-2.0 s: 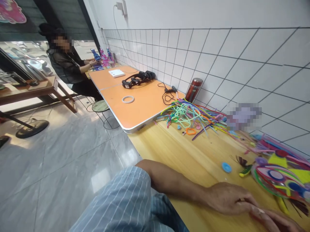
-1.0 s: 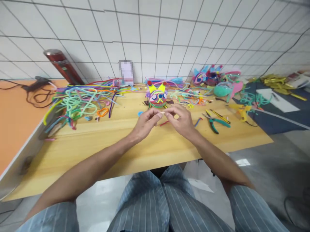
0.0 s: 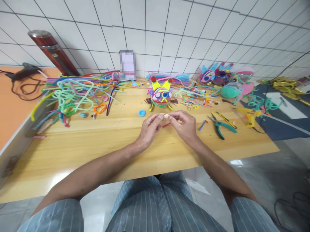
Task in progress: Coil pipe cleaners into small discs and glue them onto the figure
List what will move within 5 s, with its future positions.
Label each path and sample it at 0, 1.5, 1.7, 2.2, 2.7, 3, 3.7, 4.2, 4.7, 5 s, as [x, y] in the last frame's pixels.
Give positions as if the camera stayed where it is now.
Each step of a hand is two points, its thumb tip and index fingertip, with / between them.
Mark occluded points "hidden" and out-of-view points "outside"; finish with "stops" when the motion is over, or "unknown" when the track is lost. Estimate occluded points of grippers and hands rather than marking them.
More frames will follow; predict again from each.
peach pipe cleaner coil: [166, 116] [164, 119] [166, 119] [168, 120] [166, 121] [165, 121] [166, 121] [166, 120] [167, 121] [168, 124]
left hand: [165, 116]/[165, 118] [166, 118]/[163, 119] [167, 119]/[163, 120] [167, 121]/[165, 122] [167, 121]/[164, 122] [165, 120]/[163, 121] [168, 120]/[164, 122] [167, 120]/[164, 121] [169, 122]/[166, 121] [169, 124]/[167, 124]
right hand: [169, 116]/[167, 117] [166, 121]/[168, 118] [166, 121]/[167, 120] [167, 122]/[167, 116] [167, 122]/[166, 122] [167, 122]/[164, 120] [168, 121]/[166, 119] [167, 122]/[165, 121] [168, 123]/[168, 122] [169, 124]/[168, 124]

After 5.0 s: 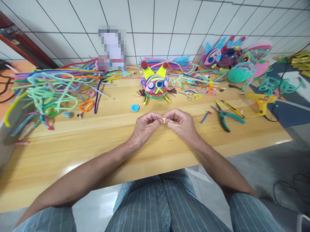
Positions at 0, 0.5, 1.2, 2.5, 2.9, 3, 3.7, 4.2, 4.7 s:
left hand: [165, 121]/[162, 121] [162, 117]/[159, 117] [163, 121]/[160, 121] [163, 121]/[159, 120] [166, 122]/[158, 119] [166, 121]/[158, 118] [166, 123]/[160, 119] [166, 121]/[159, 117] [164, 116]/[161, 113]

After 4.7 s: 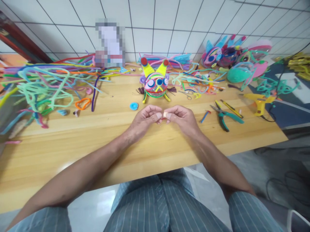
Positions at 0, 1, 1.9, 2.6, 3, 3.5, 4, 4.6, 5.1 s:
peach pipe cleaner coil: [165, 115] [163, 114] [119, 110] [121, 110] [120, 107] stops
left hand: [164, 115]/[161, 112] [166, 119]/[162, 111] [116, 115]/[116, 108] [118, 111]/[121, 112] [114, 109]/[115, 109] [121, 109]/[122, 110] [121, 108]/[122, 109] [180, 163]/[189, 147] [208, 186]/[217, 160]
right hand: [164, 115]/[164, 114] [164, 115]/[163, 113] [164, 117]/[164, 114] [161, 119]/[161, 117] [160, 119]/[160, 118] [160, 119]/[159, 120] [159, 123]/[158, 124] [150, 131]/[150, 131] [181, 162]/[178, 162]

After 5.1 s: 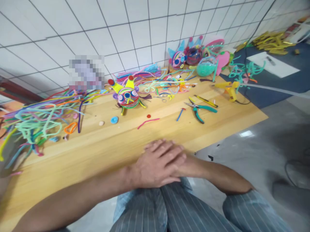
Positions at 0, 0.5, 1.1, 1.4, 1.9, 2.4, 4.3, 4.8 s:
hot pink pipe cleaner: [148, 121] [148, 121] [130, 126] [123, 126] [115, 120] [116, 119] [127, 127] [129, 127]
left hand: [177, 179]/[181, 153] [137, 130]/[137, 131] [135, 125]/[135, 128] [128, 127]/[128, 129] [119, 121]/[121, 124] [119, 120]/[121, 122] [124, 123]/[125, 127] [125, 124]/[125, 127]
right hand: [152, 162]/[151, 163] [144, 125]/[143, 124] [135, 123]/[136, 126] [131, 121]/[131, 125] [125, 118]/[126, 121] [125, 118]/[127, 120] unknown

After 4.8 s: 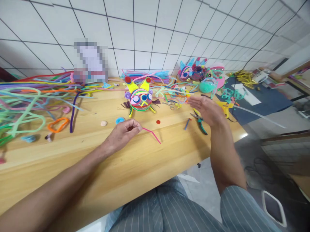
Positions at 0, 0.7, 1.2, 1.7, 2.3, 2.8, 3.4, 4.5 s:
hot pink pipe cleaner: [152, 133] [147, 128] [149, 130] [143, 133] [143, 132] [147, 133] [146, 131] [140, 131]
left hand: [141, 127]/[138, 131] [137, 120]/[135, 124] [138, 123]/[136, 125] [137, 118]/[135, 123] [139, 121]/[136, 125] [140, 125]/[137, 126] [139, 120]/[137, 122] [140, 122]/[137, 125]
right hand: [201, 97]/[191, 99] [140, 122]/[142, 124] [141, 124]/[144, 125] [136, 124]/[141, 126] [138, 126]/[141, 127] stops

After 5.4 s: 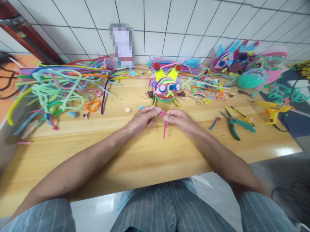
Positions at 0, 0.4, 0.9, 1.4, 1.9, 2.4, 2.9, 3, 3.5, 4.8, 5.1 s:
hot pink pipe cleaner: [165, 124] [163, 125] [166, 126] [164, 122] [162, 125] [166, 126] [167, 126] [167, 126] [168, 124] [164, 121] [172, 128]
left hand: [164, 111]/[161, 116] [166, 115]/[161, 117] [167, 116]/[161, 117] [164, 109]/[160, 114] [165, 113]/[160, 117] [166, 115]/[161, 118] [167, 114]/[161, 117] [167, 113]/[161, 117] [165, 112]/[161, 117] [163, 111]/[161, 118] [167, 117]/[164, 118]

